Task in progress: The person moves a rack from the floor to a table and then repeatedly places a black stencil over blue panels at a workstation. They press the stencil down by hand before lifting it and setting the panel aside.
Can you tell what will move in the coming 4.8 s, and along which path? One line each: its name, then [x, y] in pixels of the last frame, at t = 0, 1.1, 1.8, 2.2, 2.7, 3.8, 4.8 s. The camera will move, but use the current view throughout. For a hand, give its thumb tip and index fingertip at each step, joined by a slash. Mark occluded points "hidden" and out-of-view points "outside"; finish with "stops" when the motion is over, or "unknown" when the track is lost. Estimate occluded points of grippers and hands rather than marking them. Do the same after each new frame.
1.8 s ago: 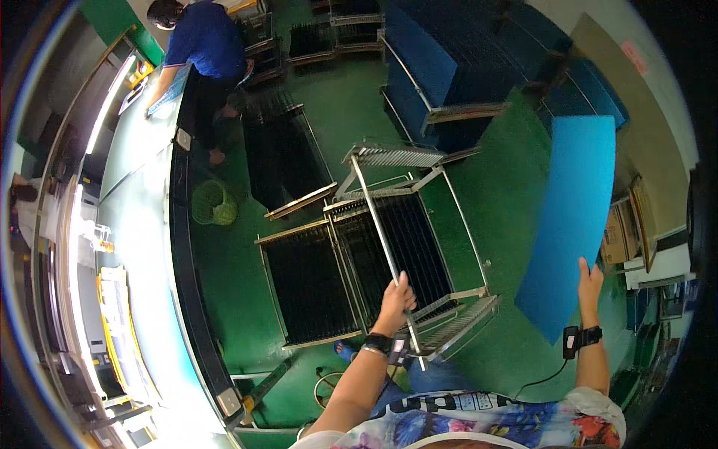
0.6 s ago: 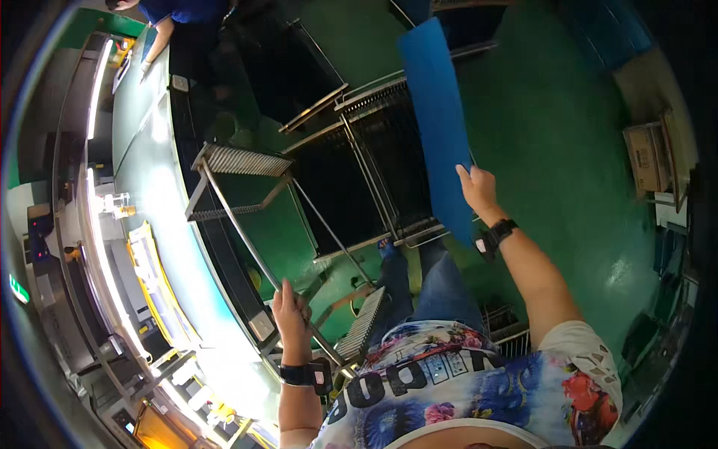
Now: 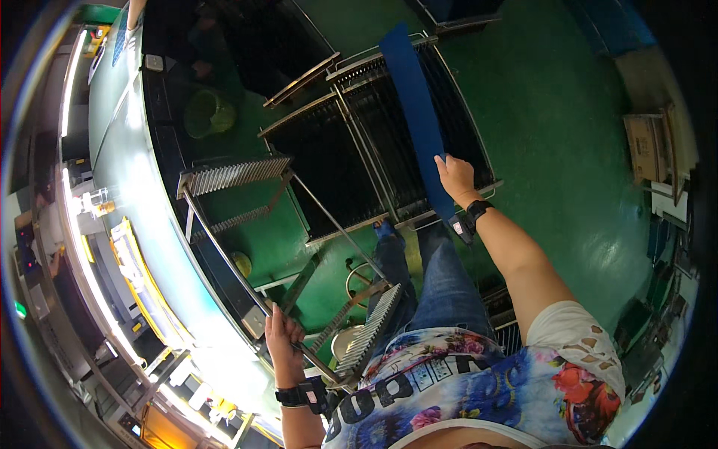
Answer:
empty slotted metal rack: [289, 264] [299, 256] [282, 235] [296, 157] [571, 182] [631, 315] [614, 378]
long blue panel: [417, 118] [395, 113] hidden hidden hidden hidden hidden
left hand: [273, 307]/[279, 320] [287, 304]/[291, 319] [283, 290]/[287, 304] [334, 279]/[336, 298] [588, 276]/[574, 291] [640, 330]/[639, 327] [629, 375]/[629, 373]
right hand: [436, 157]/[445, 164] [417, 148]/[425, 154] [438, 213]/[442, 214] [463, 240]/[462, 238] [545, 281]/[541, 276] [586, 338]/[581, 337] [598, 367]/[590, 366]

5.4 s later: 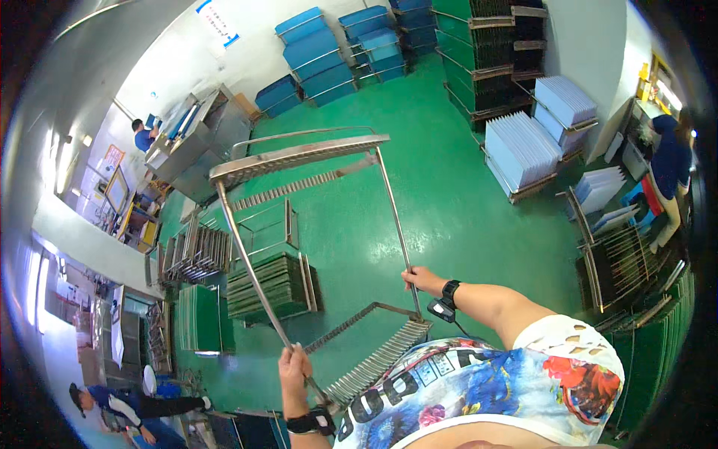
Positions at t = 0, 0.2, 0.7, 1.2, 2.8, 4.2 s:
empty slotted metal rack: [320, 258] [314, 237] [297, 251] [280, 265] [278, 276] hidden
left hand: [299, 349]/[301, 356] [283, 294]/[286, 304] [278, 281]/[280, 287] [272, 284]/[272, 286] [347, 291]/[357, 289] [450, 317]/[447, 313]
right hand: [401, 275]/[404, 283] [387, 235]/[392, 243] [357, 228]/[358, 232] [310, 219]/[310, 220] [332, 219]/[335, 218] [325, 444]/[322, 446]

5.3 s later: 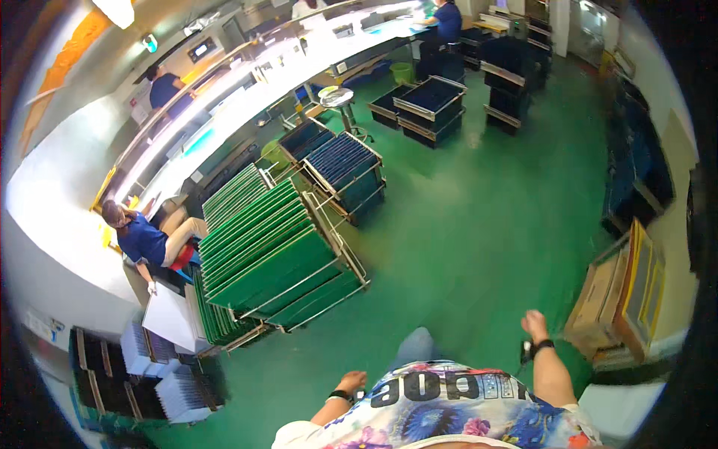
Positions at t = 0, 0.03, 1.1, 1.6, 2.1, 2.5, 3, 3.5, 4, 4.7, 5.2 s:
left hand: [368, 376]/[366, 376] [368, 377]/[365, 376] [393, 217]/[394, 221] [363, 177]/[363, 183] [325, 105]/[327, 108] [325, 82]/[327, 86] [312, 86]/[313, 90] [303, 101]/[296, 101] [303, 99]/[296, 97] [303, 99]/[296, 99] [305, 90]/[302, 93]
right hand: [530, 328]/[528, 330] [525, 295]/[522, 296] [485, 143]/[486, 146] [442, 111]/[443, 115] [428, 86]/[427, 88] [390, 63]/[390, 65] [394, 83]/[394, 86] [355, 76]/[355, 79] [347, 72]/[349, 76] [352, 70]/[355, 71] [368, 59]/[372, 54]

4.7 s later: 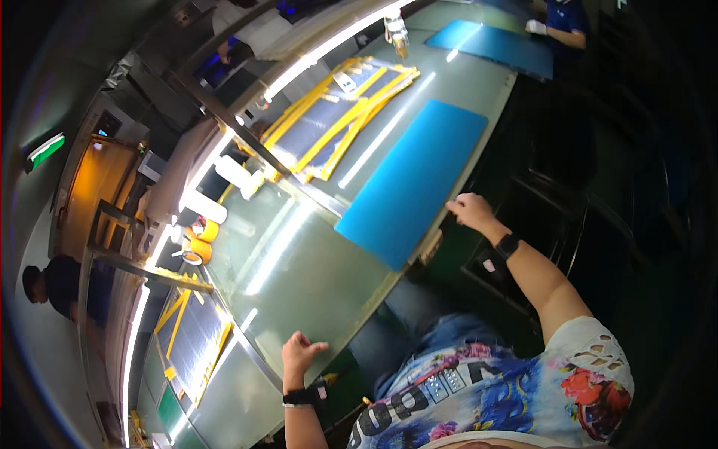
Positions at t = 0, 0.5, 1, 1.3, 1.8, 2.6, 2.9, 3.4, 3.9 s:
long blue panel: [412, 180] [417, 191] [378, 232] [353, 250] [406, 181] [432, 190] stops
black patterned stencil: hidden hidden hidden hidden hidden [242, 78] [254, 73] [351, 113] [296, 294]
left hand: [327, 345]/[307, 347] [327, 332]/[318, 333] [313, 310]/[322, 311] [306, 324]/[307, 319] [372, 254]/[371, 249] [338, 352]/[300, 351] [342, 354]/[303, 353] [338, 349]/[304, 350] [336, 399]/[314, 402]
right hand: [451, 203]/[459, 205] [469, 131]/[472, 110] [454, 188]/[452, 160] [440, 203]/[437, 175] [455, 187]/[453, 193] [272, 88]/[273, 80] [275, 86]/[277, 78] [415, 91]/[401, 90] [338, 267]/[327, 271]

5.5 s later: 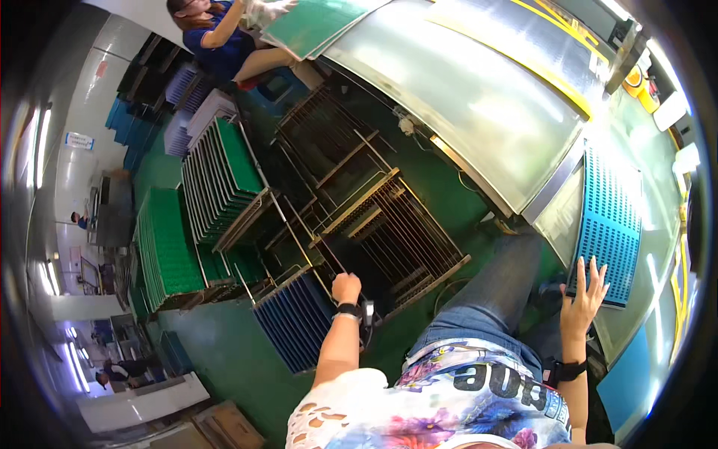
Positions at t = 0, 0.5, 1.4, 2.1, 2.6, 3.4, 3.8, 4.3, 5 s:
black patterned stencil: [609, 224] [618, 243] [664, 277] [678, 314] [641, 250] [483, 173] [456, 158] [454, 162] [422, 150]
shorter blue panel: [359, 269] [356, 234] [554, 167] [617, 269] [645, 295] [645, 295] [645, 295] [645, 295] [638, 275]
left hand: [353, 273]/[348, 279] [314, 269]/[312, 296] [469, 166]/[461, 192] [557, 284]/[561, 280] [604, 248]/[615, 255] [438, 201]/[468, 191] [388, 187]/[427, 171] [399, 205]/[417, 192] [382, 192]/[397, 176]
right hand: [571, 289]/[584, 259] [599, 304]/[602, 280] [654, 351]/[658, 342] [651, 368]/[659, 360] [594, 328]/[610, 309] [483, 281]/[484, 261] [458, 239]/[462, 233] [448, 297]/[446, 273] [608, 289]/[614, 267]

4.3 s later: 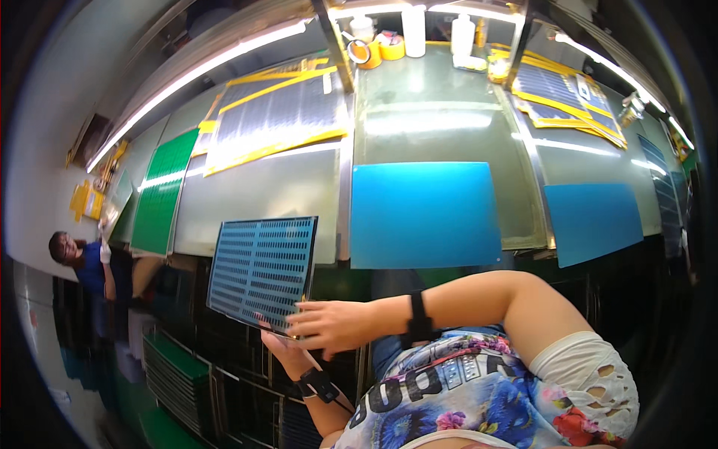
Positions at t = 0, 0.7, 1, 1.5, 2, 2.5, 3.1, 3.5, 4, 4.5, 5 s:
black patterned stencil: [264, 273] [247, 280] [240, 279] [239, 269] [260, 249] [275, 244] [268, 248] [276, 218] [268, 248] [289, 260] [289, 260]
shorter blue panel: [424, 216] [432, 202] [505, 122] [452, 200] stops
left hand: [264, 321]/[271, 303] [243, 322]/[249, 305] [244, 319]/[251, 303] [257, 308]/[256, 294] [282, 302]/[286, 285] [295, 306]/[299, 286] [274, 311]/[284, 290] [251, 301]/[264, 272] [231, 304]/[248, 261] [271, 308]/[283, 279] [269, 312]/[284, 281]
right hand: [326, 351]/[303, 340] [455, 224]/[440, 207] [547, 165]/[537, 162] [467, 232]/[457, 241] [367, 349]/[339, 330] [373, 321]/[336, 310] [383, 286]/[368, 238] [380, 209]/[364, 203] [326, 307]/[294, 299] [349, 328]/[335, 312] [337, 307]/[334, 303]

